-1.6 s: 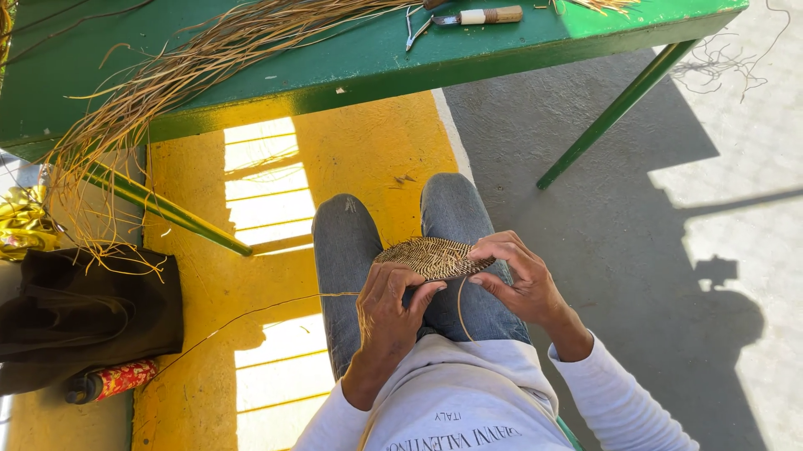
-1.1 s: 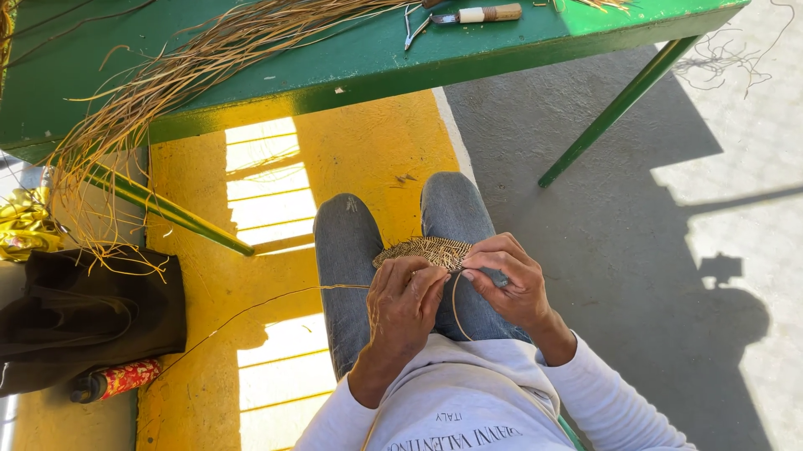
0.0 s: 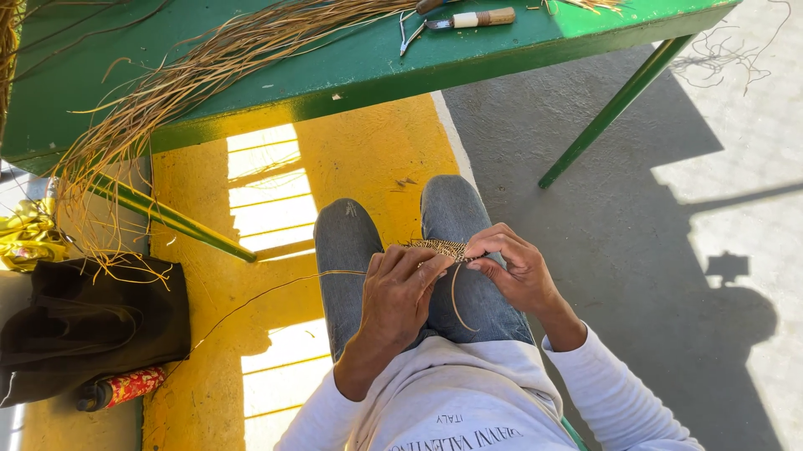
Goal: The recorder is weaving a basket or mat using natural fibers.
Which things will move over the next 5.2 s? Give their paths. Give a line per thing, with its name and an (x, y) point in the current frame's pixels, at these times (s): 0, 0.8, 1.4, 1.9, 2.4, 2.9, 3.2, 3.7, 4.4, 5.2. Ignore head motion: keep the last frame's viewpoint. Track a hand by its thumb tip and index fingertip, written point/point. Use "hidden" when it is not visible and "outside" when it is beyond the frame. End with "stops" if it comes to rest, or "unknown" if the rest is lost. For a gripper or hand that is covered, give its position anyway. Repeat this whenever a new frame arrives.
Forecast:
small round woven fiber mat: (433, 252) (443, 236) (444, 234) (444, 235) (442, 235) (442, 236) (443, 236) (442, 240) (438, 249) (435, 252)
left hand: (442, 275)/(450, 256) (448, 239)/(448, 223) (449, 227)/(452, 217) (450, 232)/(452, 221) (450, 232)/(451, 221) (449, 233)/(450, 219) (446, 229)/(448, 208) (449, 226)/(450, 216) (464, 244)/(456, 235) (454, 256)/(458, 240)
right hand: (469, 267)/(471, 254) (467, 218)/(472, 213) (471, 200)/(469, 190) (478, 203)/(475, 194) (475, 206)/(471, 199) (470, 218)/(461, 213) (466, 217)/(458, 213) (456, 230)/(459, 222) (482, 202)/(486, 191) (473, 226)/(470, 216)

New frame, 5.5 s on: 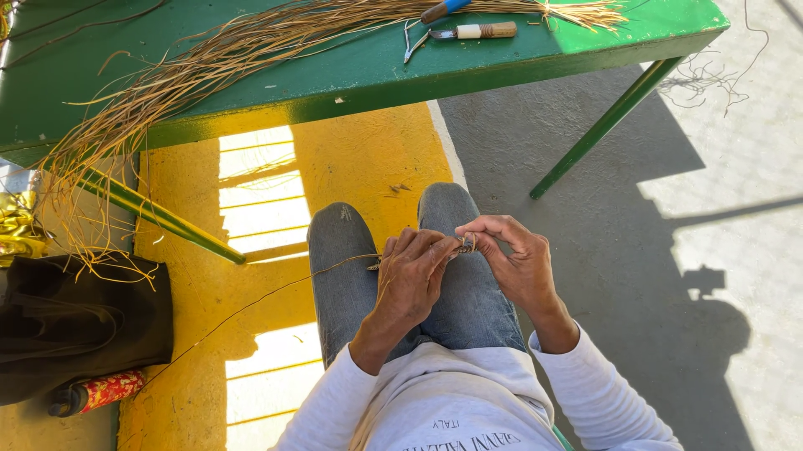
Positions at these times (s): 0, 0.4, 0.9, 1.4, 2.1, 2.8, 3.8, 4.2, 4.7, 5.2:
small round woven fiber mat: (437, 254) (436, 255) (436, 255) (436, 255) (436, 254) (435, 257) (436, 260) (435, 261) (439, 231) (442, 229)
left hand: (451, 257)/(461, 239) (453, 257)/(459, 243) (457, 259)/(456, 246) (456, 259)/(456, 246) (453, 261)/(462, 245) (460, 263)/(459, 249) (460, 266)/(458, 252) (461, 269)/(460, 254) (443, 229)/(438, 219) (450, 226)/(445, 216)
right hand: (472, 234)/(467, 225) (476, 238)/(468, 233) (470, 236)/(461, 237) (473, 232)/(464, 232) (476, 231)/(469, 230) (467, 246)/(463, 245) (470, 250)/(465, 251) (470, 251)/(466, 251) (469, 33)/(460, 25) (451, 22)/(442, 13)

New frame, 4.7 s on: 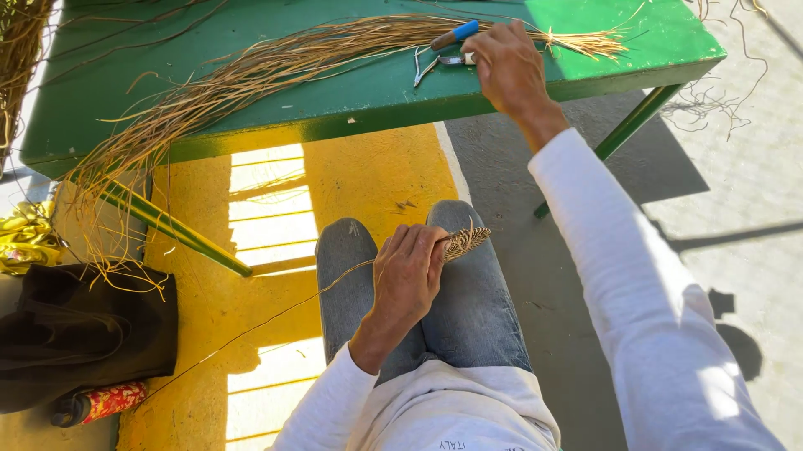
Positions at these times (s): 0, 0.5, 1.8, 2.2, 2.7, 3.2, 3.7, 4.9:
awl with blue-taped wooden handle: (454, 35) (454, 40) (469, 296) (469, 302) (489, 293) (467, 301) (479, 299) (468, 299)
right hand: (474, 59)/(466, 52) (457, 48)/(448, 40) (470, 280)/(462, 257) (472, 284)/(463, 259) (488, 275)/(464, 253) (468, 285)/(455, 257) (478, 276)/(460, 257) (466, 280)/(451, 256)

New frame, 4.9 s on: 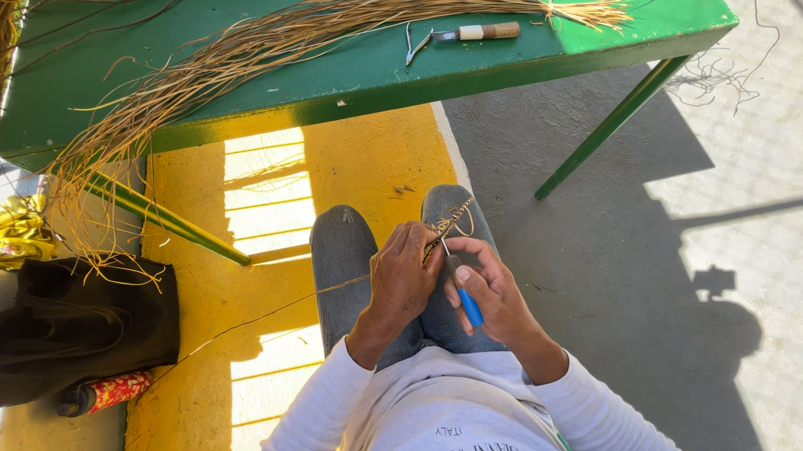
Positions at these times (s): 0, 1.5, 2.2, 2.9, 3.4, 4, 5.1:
small round woven fiber mat: (439, 234) (430, 235) (429, 233) (430, 233) (429, 230) (428, 244) (428, 268)
awl with blue-taped wooden handle: (463, 292) (462, 290) (457, 294) (457, 293) (459, 283) (468, 18) (481, 23)
left hand: (441, 245)/(430, 240) (435, 244)/(423, 238) (431, 244)/(419, 243) (433, 246)/(420, 243) (426, 242)/(414, 239) (422, 258)/(409, 251) (444, 294)/(440, 280)
right hand: (463, 271)/(448, 247) (465, 267)/(444, 238) (454, 273)/(439, 242) (453, 279)/(440, 242) (458, 264)/(436, 242) (470, 21)/(468, 13) (463, 287)/(464, 271)

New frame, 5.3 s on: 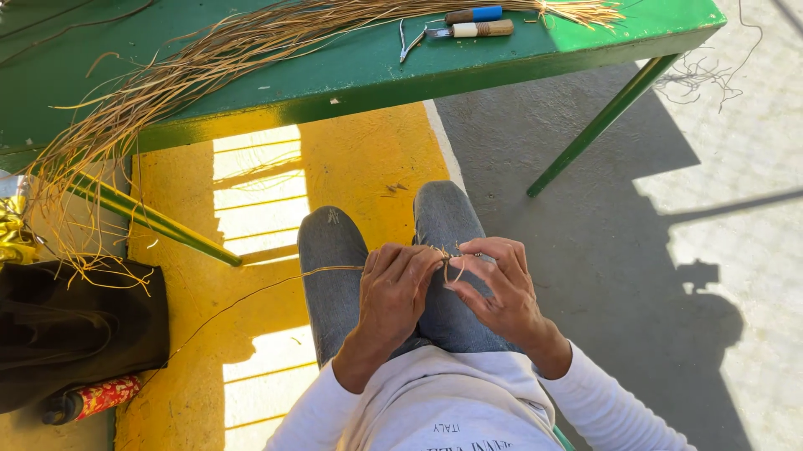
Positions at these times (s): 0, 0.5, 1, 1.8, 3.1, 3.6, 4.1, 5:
left hand: (439, 266)/(436, 253) (457, 247)/(452, 237) (455, 248)/(456, 235) (455, 259)/(455, 240) (455, 247)/(451, 232) (461, 254)/(456, 247) (461, 271)/(446, 261) (461, 258)/(460, 247)
right hand: (451, 278)/(457, 260) (474, 226)/(479, 215) (471, 217)/(468, 207) (469, 240)/(461, 237) (468, 277)/(480, 260) (478, 246)/(481, 242) (473, 271)/(473, 257) (478, 255)/(482, 248)

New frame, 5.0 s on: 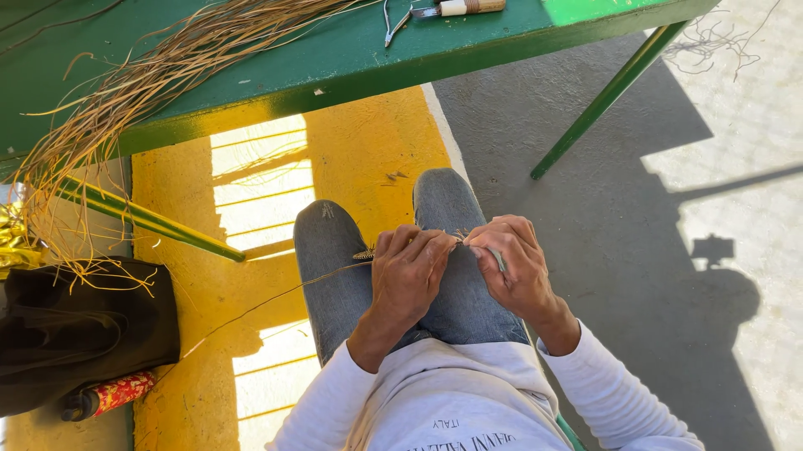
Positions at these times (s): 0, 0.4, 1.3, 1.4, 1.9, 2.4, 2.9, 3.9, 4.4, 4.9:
left hand: (453, 251)/(452, 240) (460, 232)/(459, 224) (456, 230)/(453, 221) (455, 230)/(453, 220) (458, 236)/(457, 225) (456, 212)/(453, 205) (457, 215)/(452, 210) (470, 233)/(457, 226) (460, 232)/(455, 224) (455, 232)/(455, 213)
right hand: (471, 248)/(474, 240) (483, 212)/(487, 198) (474, 213)/(467, 204) (474, 214)/(467, 206) (473, 220)/(464, 218) (474, 216)/(476, 204) (473, 242)/(480, 236) (471, 205)/(471, 191) (472, 222)/(466, 208) (475, 223)/(468, 209)

